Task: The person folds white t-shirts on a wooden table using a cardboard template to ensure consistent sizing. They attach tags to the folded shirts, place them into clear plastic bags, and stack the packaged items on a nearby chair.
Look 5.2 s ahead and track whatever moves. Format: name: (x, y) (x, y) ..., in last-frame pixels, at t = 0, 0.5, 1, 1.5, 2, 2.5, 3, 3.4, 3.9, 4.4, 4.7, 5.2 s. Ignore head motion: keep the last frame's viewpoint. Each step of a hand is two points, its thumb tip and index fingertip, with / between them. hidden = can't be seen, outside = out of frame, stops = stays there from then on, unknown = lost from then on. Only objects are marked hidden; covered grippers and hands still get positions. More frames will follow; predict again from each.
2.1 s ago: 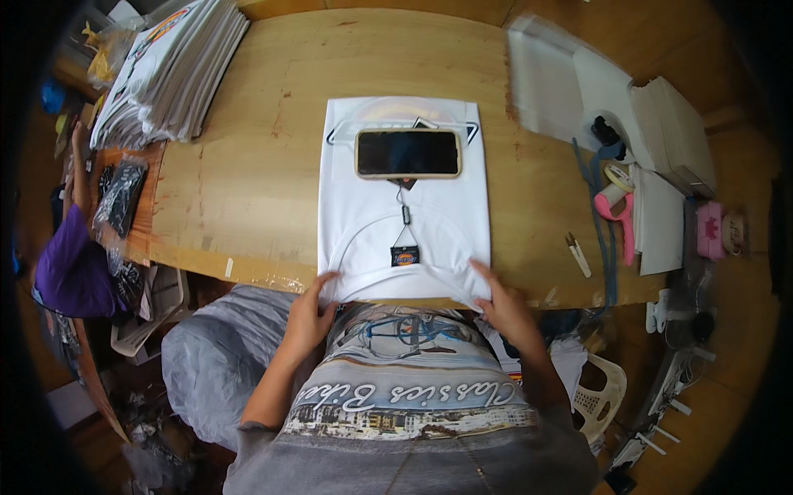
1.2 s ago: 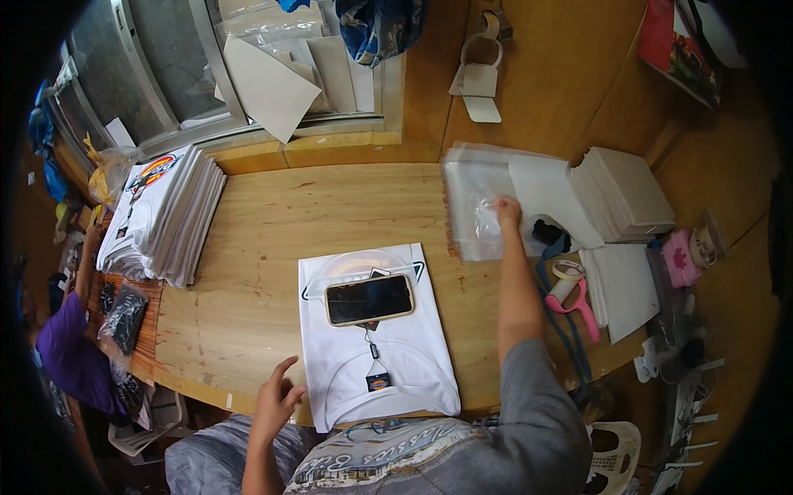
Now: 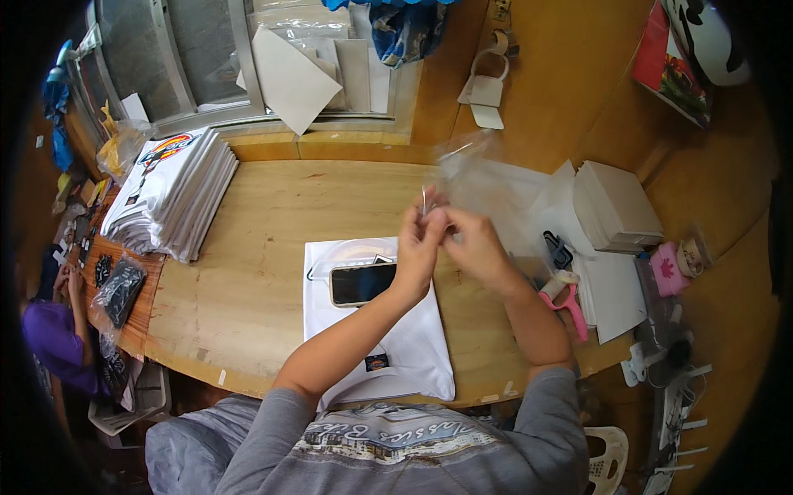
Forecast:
clear plastic bag: (486, 192) (363, 232) (342, 191) (348, 147) (356, 186) (357, 205) (364, 205) (358, 213) (359, 215) (357, 215) (359, 217) (356, 239)
smartphone in a beige case: (365, 283) (365, 283) (365, 283) (365, 283) (365, 283) (365, 283) (365, 283) (365, 283) (371, 280) (410, 286) (487, 277) (502, 289)
left hand: (435, 211)/(434, 193) (338, 131)/(339, 132) (247, 167)/(270, 89) (287, 196)/(285, 198) (303, 243)/(301, 240) (302, 269)/(305, 265) (309, 266)/(309, 263) (307, 284)/(304, 283) (310, 286)/(308, 280) (310, 283)/(308, 281) (309, 282)/(307, 280) (303, 290)/(302, 295)
right hand: (438, 230)/(433, 222) (399, 192)/(392, 185) (465, 154)/(434, 157) (431, 177)/(432, 181) (424, 233)/(427, 229) (429, 243)/(431, 237) (427, 234)/(428, 233) (413, 286)/(418, 267) (402, 305)/(387, 270) (433, 309)/(431, 262) (482, 296)/(498, 261) (438, 284)/(438, 284)

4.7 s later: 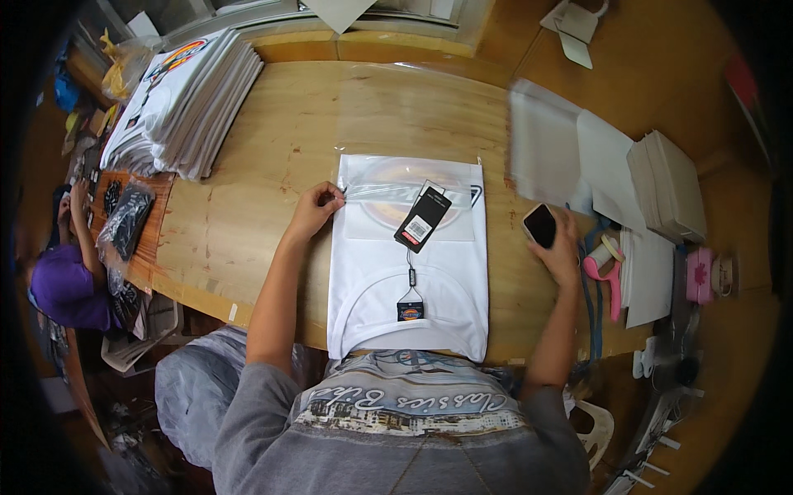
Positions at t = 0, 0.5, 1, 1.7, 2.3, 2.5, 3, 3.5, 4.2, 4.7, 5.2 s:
folded white shirt with tags: (409, 257) (409, 257) (409, 257) (357, 252) (371, 255) (378, 250) (426, 246) (425, 205) (400, 173) stops
clear plastic bag: (413, 131) (408, 158) (408, 267) (357, 252) (371, 260) (379, 254) (429, 254) (426, 269) (391, 183) (395, 178) (398, 180)
smartphone in a beige case: (541, 226) (554, 244) stops
left hand: (342, 200)/(340, 198) (334, 210)/(332, 216) (329, 363)/(329, 359) (362, 305)/(364, 292) (399, 227)/(409, 197) (454, 237)/(474, 202) (497, 229)/(506, 197) (303, 5)/(317, 26) (308, 261)/(310, 248) (327, 237)/(322, 263) (329, 250)/(325, 267)
right hand: (532, 246)/(556, 212) (488, 222)/(487, 222) (479, 376)/(479, 378) (431, 288)/(406, 273) (449, 298)/(430, 282) (457, 296)/(435, 283) (464, 339)/(496, 298) (589, 128)/(586, 86) (456, 270)/(452, 264) (332, 265)/(333, 253) (341, 277)/(345, 274)

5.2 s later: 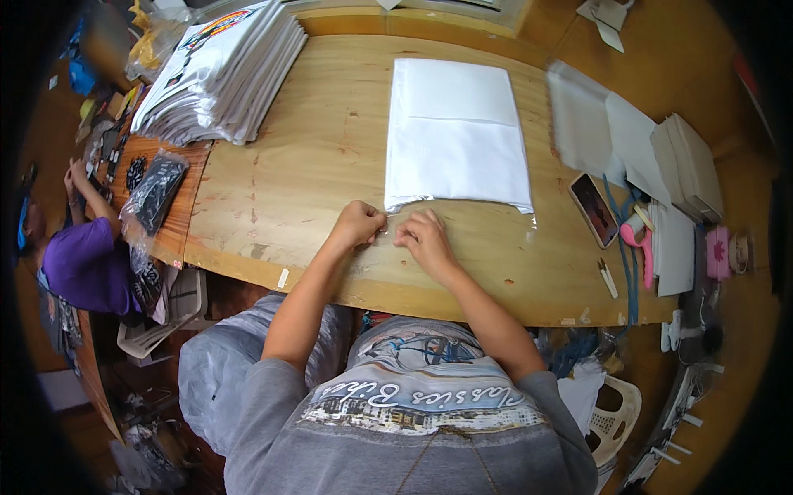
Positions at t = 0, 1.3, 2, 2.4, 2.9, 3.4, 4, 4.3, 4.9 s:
folded white shirt with tags: (455, 134) (455, 134) (455, 134) (455, 134) (473, 139) (540, 123) (472, 198) (472, 198) (470, 229)
clear plastic bag: (455, 145) (461, 142) (461, 143) (463, 140) (471, 140) (543, 122) (472, 198) (472, 198) (470, 229)
left hand: (386, 214)/(381, 231) (374, 235)/(378, 226) (382, 176)/(376, 173) (402, 195)/(396, 178) (396, 198)/(408, 171) (400, 71)/(370, 72) (473, 154)/(463, 128) (462, 161)/(452, 135) (427, 167)/(415, 143)
right hand: (399, 240)/(404, 237) (534, 212)/(530, 215) (529, 193)/(533, 191) (496, 195)/(496, 182) (496, 219)/(518, 195) (633, 138)/(661, 126) (482, 147)/(497, 126) (474, 151)/(488, 132) (504, 252)/(529, 237)

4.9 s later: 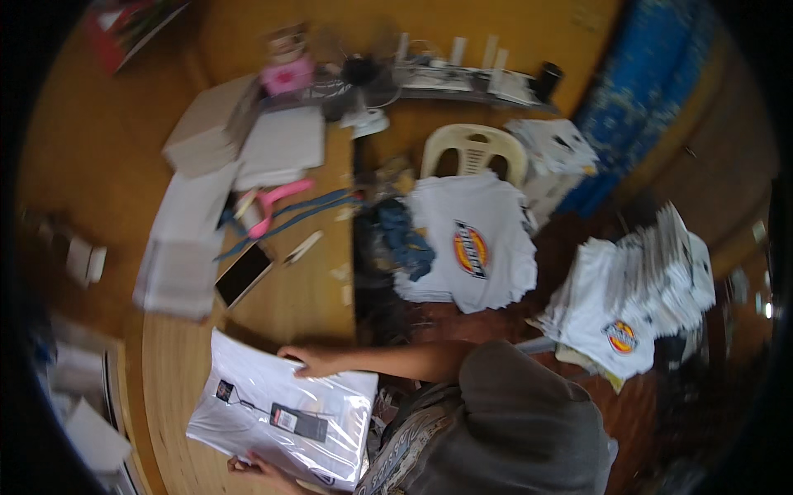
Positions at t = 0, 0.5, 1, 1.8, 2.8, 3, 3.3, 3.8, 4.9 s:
folded white shirt with tags: (285, 415) (552, 246) (602, 150) (570, 122) (569, 140) (571, 138) (580, 146) (575, 136) (569, 145)
clear plastic bag: (285, 415) (552, 246) (602, 150) (570, 122) (569, 140) (571, 138) (580, 146) (575, 136) (569, 145)
white sleeveless Dickies shirt: (471, 241) (471, 241) (471, 241) (471, 241) (471, 241) (471, 241) (471, 241) (471, 241) (488, 224)
left hand: (246, 448)/(232, 454) (521, 257)/(527, 246) (632, 182)/(636, 164) (694, 225)/(699, 183) (580, 256)/(572, 228) (576, 227)/(568, 204) (574, 208)/(569, 189) (561, 210)/(562, 197) (547, 257)/(556, 235)
right hand: (298, 379)/(280, 353) (510, 297)/(503, 283) (589, 195)/(594, 195) (489, 303)/(491, 304) (533, 184)/(532, 189) (566, 189)/(568, 186) (606, 166)/(612, 172) (596, 161)/(603, 156) (485, 328)/(484, 321)

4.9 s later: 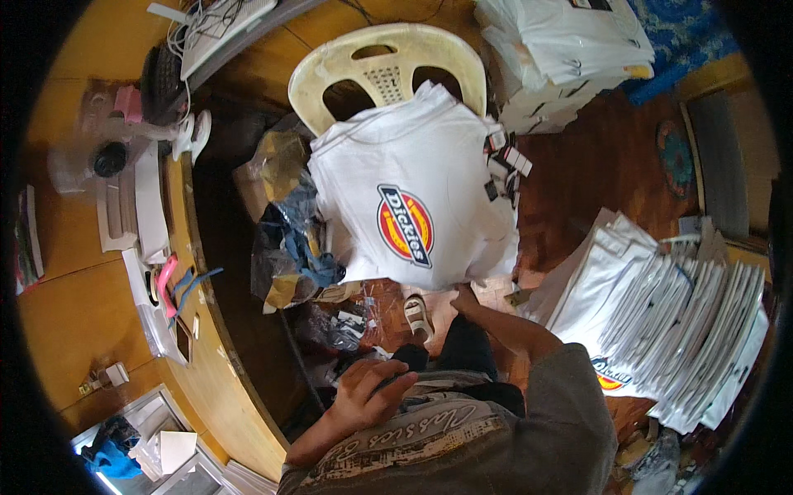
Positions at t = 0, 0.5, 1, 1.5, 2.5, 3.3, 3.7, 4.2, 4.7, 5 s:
white sleeveless Dickies shirt: (415, 198) (417, 184) (428, 182) (436, 247) (384, 460) (378, 394) (403, 167) (360, 390) (273, 462) (226, 415)
left hand: (399, 386)/(412, 373) (351, 428)/(359, 422) (347, 429)/(358, 424) (333, 429)/(328, 431) (343, 476)/(344, 462) (261, 439)/(254, 423) (298, 365)/(294, 358) outside outside outside
right hand: (447, 303)/(451, 289) (423, 307)/(429, 296) (429, 275)/(439, 268) (407, 325)/(403, 312) (388, 492)/(389, 482) (683, 307)/(682, 292) (686, 224)/(688, 203) (596, 78)/(598, 43) unknown

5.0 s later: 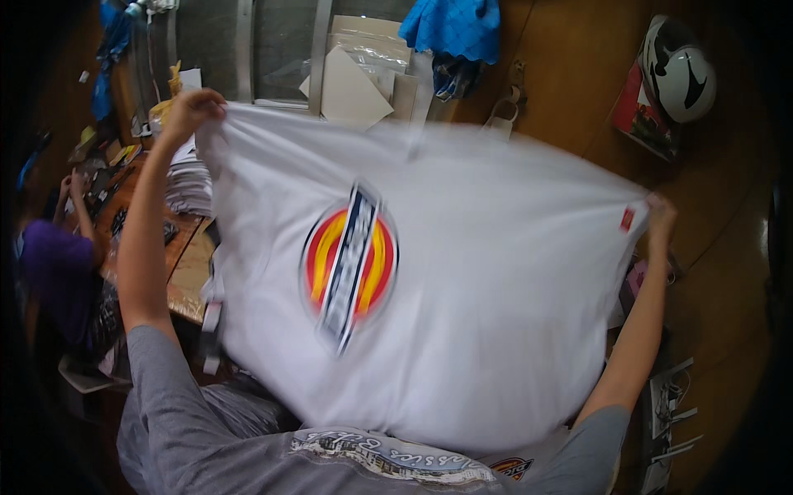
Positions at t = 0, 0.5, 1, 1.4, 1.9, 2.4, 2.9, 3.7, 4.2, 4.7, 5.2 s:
smartphone in a beige case: (510, 286) (510, 286) (510, 286) (510, 286) (524, 279) (541, 268) (541, 268) (541, 268) (541, 268) hidden hidden
white sleeveless Dickies shirt: (415, 285) (406, 191) (408, 282) (408, 284) (408, 284) (392, 285) (377, 290) (395, 289) (398, 285) (395, 289) (391, 296)
small cream thread snips: (526, 327) (526, 327) (529, 336) (549, 306) (557, 308) (557, 308) (557, 308) (557, 308) (557, 308) (557, 308) hidden
pink lint roller: (550, 295) (550, 295) (550, 295) (550, 295) (568, 296) (574, 300) stops
left hand: (215, 119)/(218, 112) (211, 171)/(215, 167) (258, 286)/(264, 272) (304, 304)/(295, 283) unknown
right hand: (652, 201)/(652, 198) (602, 268)/(601, 262) (531, 346)/(537, 333) (522, 318)/(527, 300) (522, 304)/(535, 282) (507, 311)/(519, 309) (531, 336)/(540, 335) (517, 280)/(524, 274) (516, 244)/(522, 244) (510, 233)/(516, 231) (516, 231)/(519, 229)

